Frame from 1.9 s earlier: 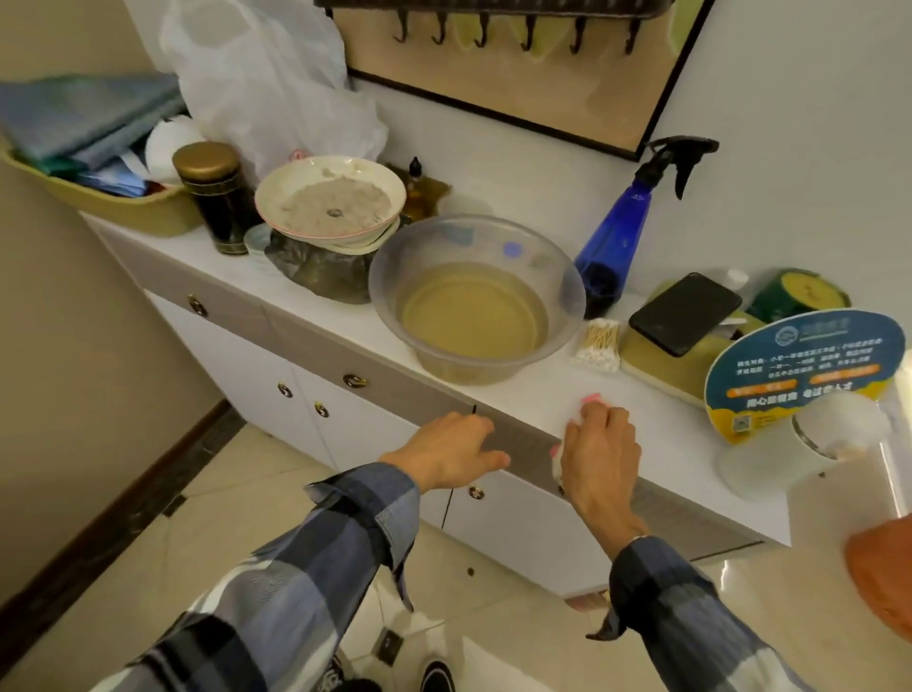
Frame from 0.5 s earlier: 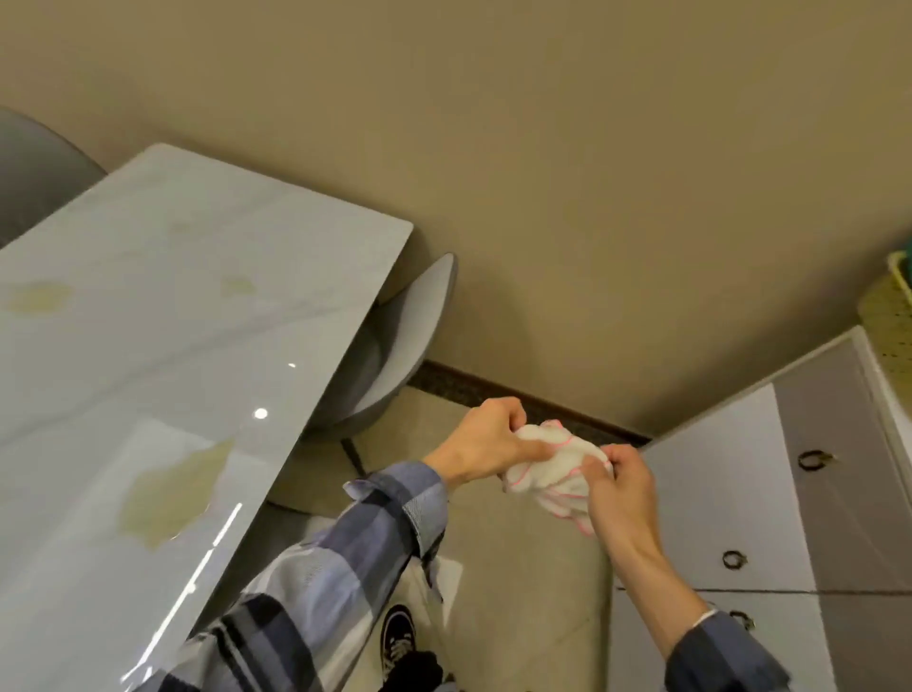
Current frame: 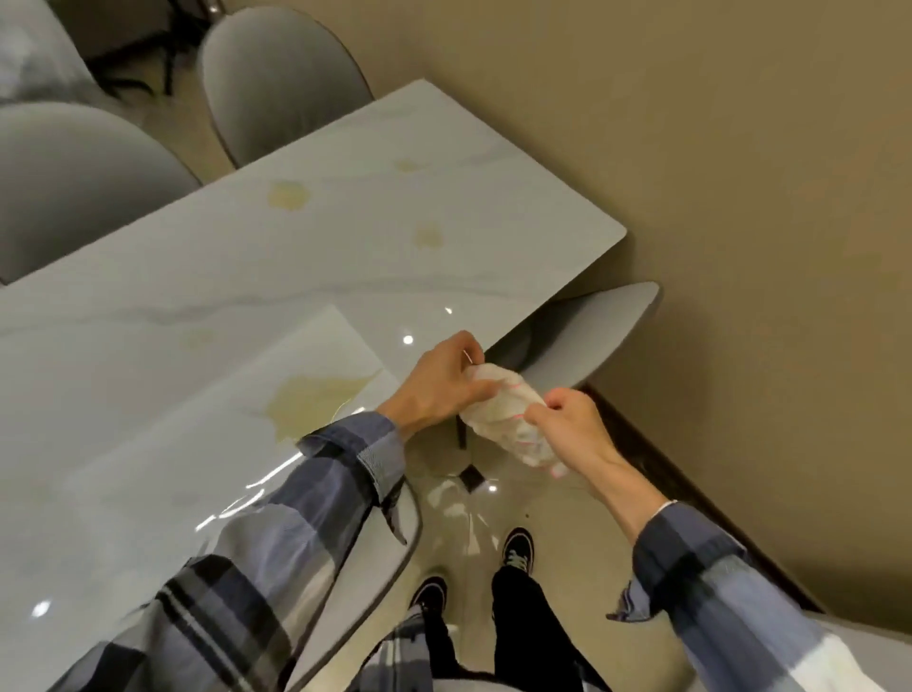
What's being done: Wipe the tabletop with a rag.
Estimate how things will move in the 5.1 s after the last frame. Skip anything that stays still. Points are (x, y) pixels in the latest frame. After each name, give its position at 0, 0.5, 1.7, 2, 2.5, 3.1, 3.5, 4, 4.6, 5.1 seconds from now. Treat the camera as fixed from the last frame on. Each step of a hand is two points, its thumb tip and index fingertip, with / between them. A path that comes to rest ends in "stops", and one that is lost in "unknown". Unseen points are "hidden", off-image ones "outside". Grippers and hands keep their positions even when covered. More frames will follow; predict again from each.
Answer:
white rag with pink trim: (506, 417) (447, 384) (465, 235) (427, 243) (397, 214) (420, 178) (399, 160) (351, 218) (284, 186) (324, 231)
left hand: (499, 382)/(481, 365) (416, 368)/(391, 358) (383, 266)/(354, 261) (359, 263)/(334, 262) stops
right hand: (525, 410)/(531, 419) (472, 366)/(484, 365) (436, 245)/(453, 229) (410, 272)/(405, 246) (382, 238)/(377, 222) (419, 194)/(418, 171) (374, 166)/(382, 144) (350, 235)/(345, 214) (272, 192)/(262, 175) (331, 246)/(314, 227)

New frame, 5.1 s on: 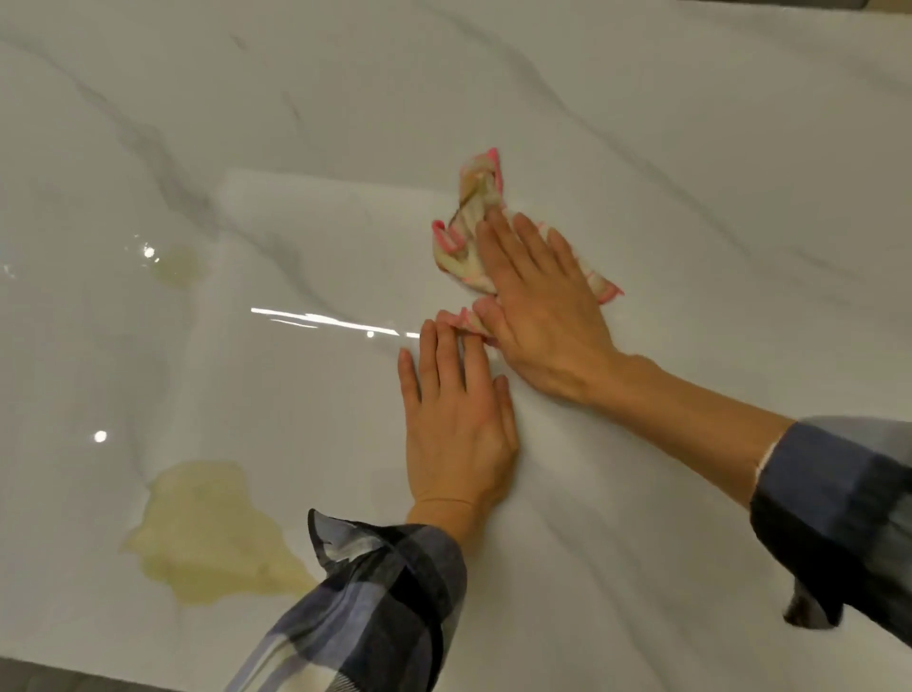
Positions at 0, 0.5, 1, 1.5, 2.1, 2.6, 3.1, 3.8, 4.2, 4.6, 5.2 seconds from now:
white rag with pink trim: (499, 254) (510, 131) (429, 231) (634, 313) (367, 494) (266, 553) (243, 521) (172, 522) (168, 448) (74, 511) (99, 585)
left hand: (492, 375)/(463, 329) (492, 377)/(466, 337) (489, 377)/(467, 330) (417, 393)/(395, 344) (58, 530)/(45, 493) (40, 565)/outside (42, 573)/(6, 545) (40, 576)/(10, 544) (45, 573)/(11, 544) (43, 574)/(8, 545) (26, 579)/(13, 545)
right hand: (483, 294)/(492, 228) (469, 119)/(521, 75) (424, 251)/(441, 185) (594, 308)/(659, 274) (363, 506)/(372, 448) (209, 585)/(278, 490) (211, 541)/(226, 485) (94, 575)/(142, 481) (129, 476)/(109, 410) (87, 497)/(60, 481) (118, 646)/(89, 589)

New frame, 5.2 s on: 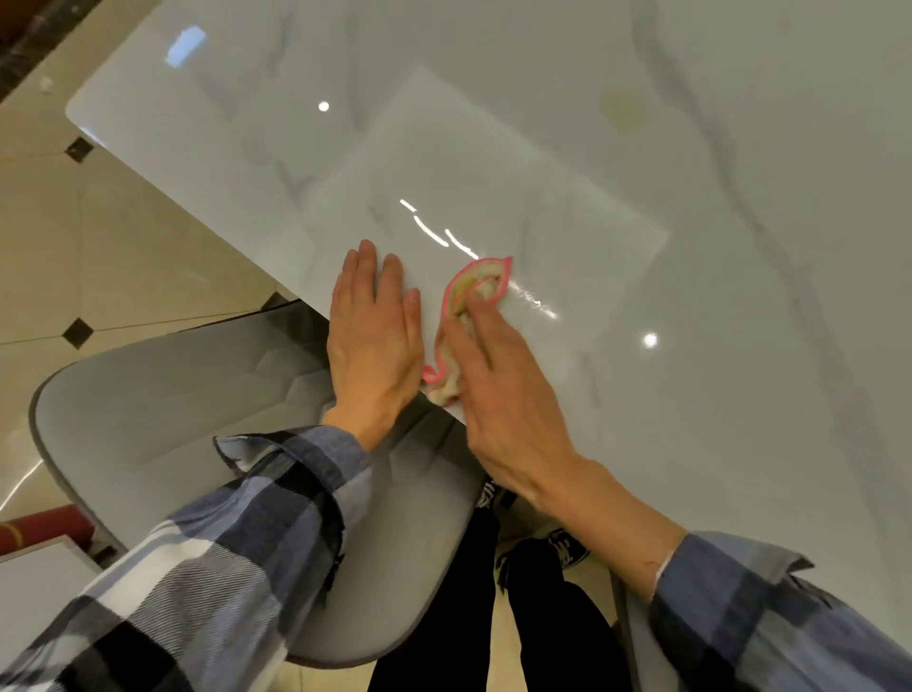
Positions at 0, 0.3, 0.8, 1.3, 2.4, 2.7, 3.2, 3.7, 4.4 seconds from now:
white rag with pink trim: (465, 325) (484, 306) (513, 262) (698, 270) (465, 96) (547, 90) outside (247, 119) (149, 39)
left hand: (406, 289)/(384, 261) (404, 286)/(388, 267) (404, 281)/(391, 269) (419, 247)/(407, 266) (376, 92)/(379, 49) (338, 109)/(328, 67) (226, 92)/(208, 54) (166, 104)/(151, 69) (56, 113)/(39, 83)
right hand: (457, 380)/(452, 324) (494, 360)/(495, 297) (476, 301)/(504, 248) (669, 303)/(722, 249) (444, 135)/(470, 90) (524, 109)/(576, 66) outside (250, 154)/(253, 105) (125, 71)/(152, 22)

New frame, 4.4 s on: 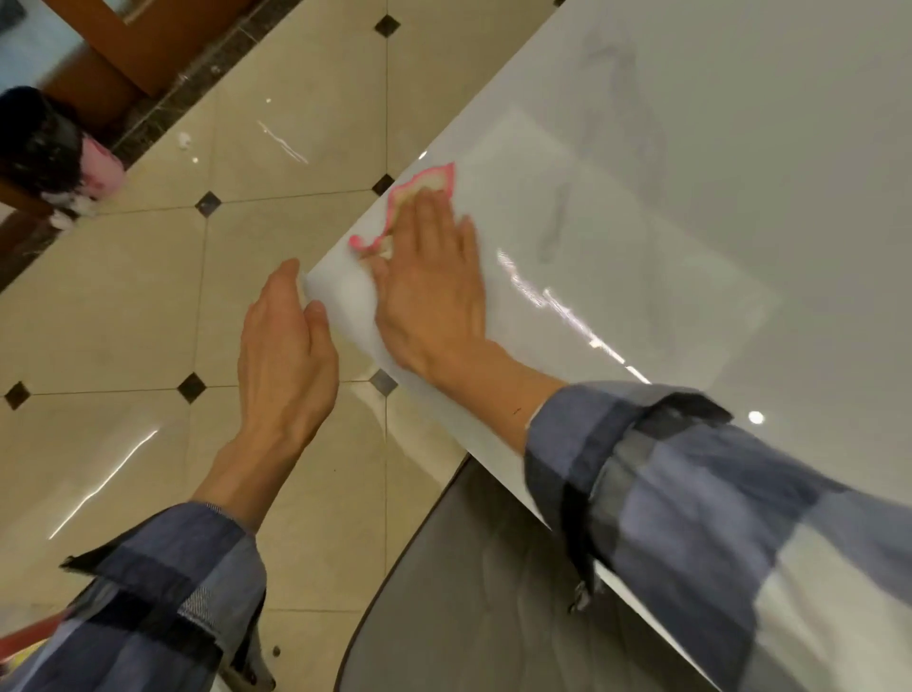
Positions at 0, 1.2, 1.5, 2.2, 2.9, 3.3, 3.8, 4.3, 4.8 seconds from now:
white rag with pink trim: (410, 214) (698, 292) (663, 362) outside outside outside outside outside (600, 62)
left hand: (308, 303)/(287, 262) (495, 323)/(473, 275) (609, 342)/(585, 287) outside (844, 543)/(822, 468) outside (814, 475)/(769, 378) (696, 217)/(666, 155) (559, 110)/(553, 101)
right hand: (382, 252)/(413, 193) (655, 325)/(707, 274) (653, 416)/(675, 346) outside (851, 642)/outside outside outside outside (581, 119)/(607, 54)

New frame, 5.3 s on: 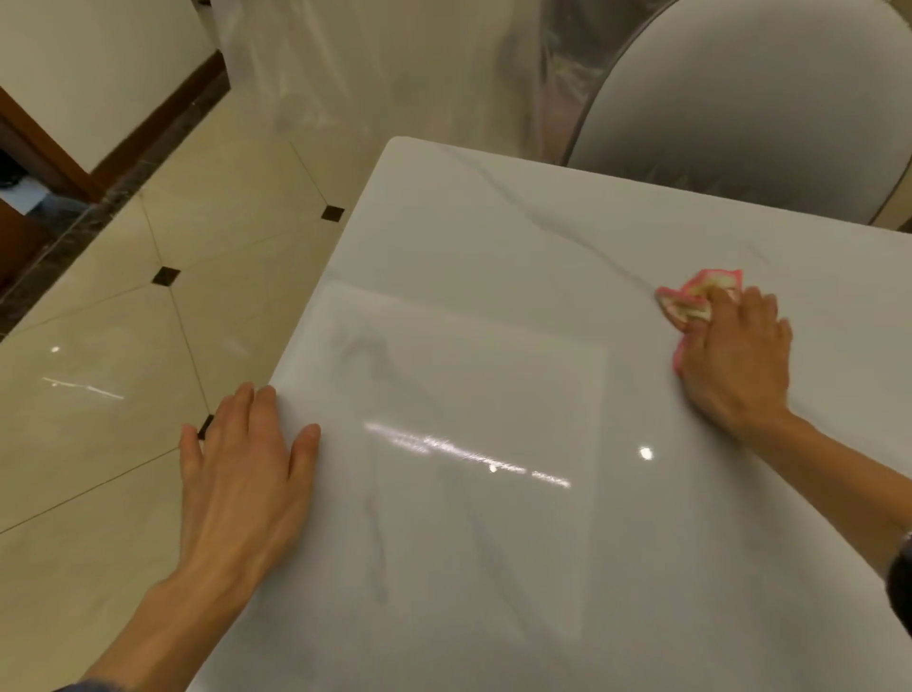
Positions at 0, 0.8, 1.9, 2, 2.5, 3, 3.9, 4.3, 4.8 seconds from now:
white rag with pink trim: (703, 304) (288, 428) outside outside outside hidden hidden hidden hidden
left hand: (304, 431)/(267, 398) (236, 424)/(223, 378) (161, 639)/(139, 582) (208, 662)/(201, 594) outside unknown
right hand: (705, 327)/(718, 302) (304, 498)/(285, 420) outside outside outside unknown

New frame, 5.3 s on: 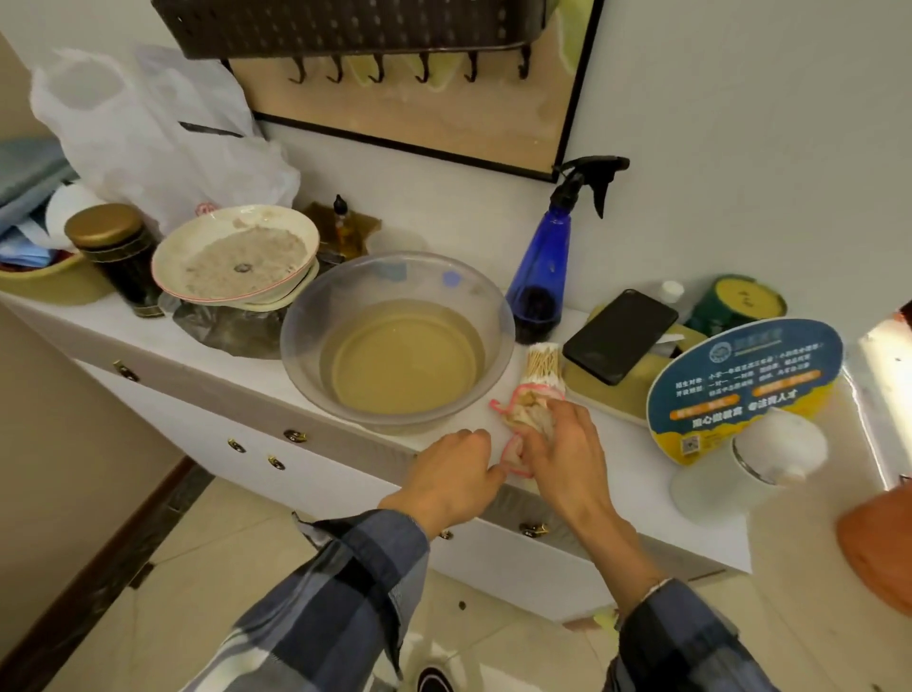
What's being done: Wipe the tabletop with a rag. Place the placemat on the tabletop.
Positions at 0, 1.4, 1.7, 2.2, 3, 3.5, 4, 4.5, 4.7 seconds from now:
blue striped woven placemat: (26, 168) (26, 168) (26, 168) (13, 176) outside outside outside hidden hidden
left hand: (501, 461)/(483, 447) (8, 381)/(17, 388) outside outside outside outside outside unknown
right hand: (527, 427)/(542, 403) outside outside outside outside outside outside unknown

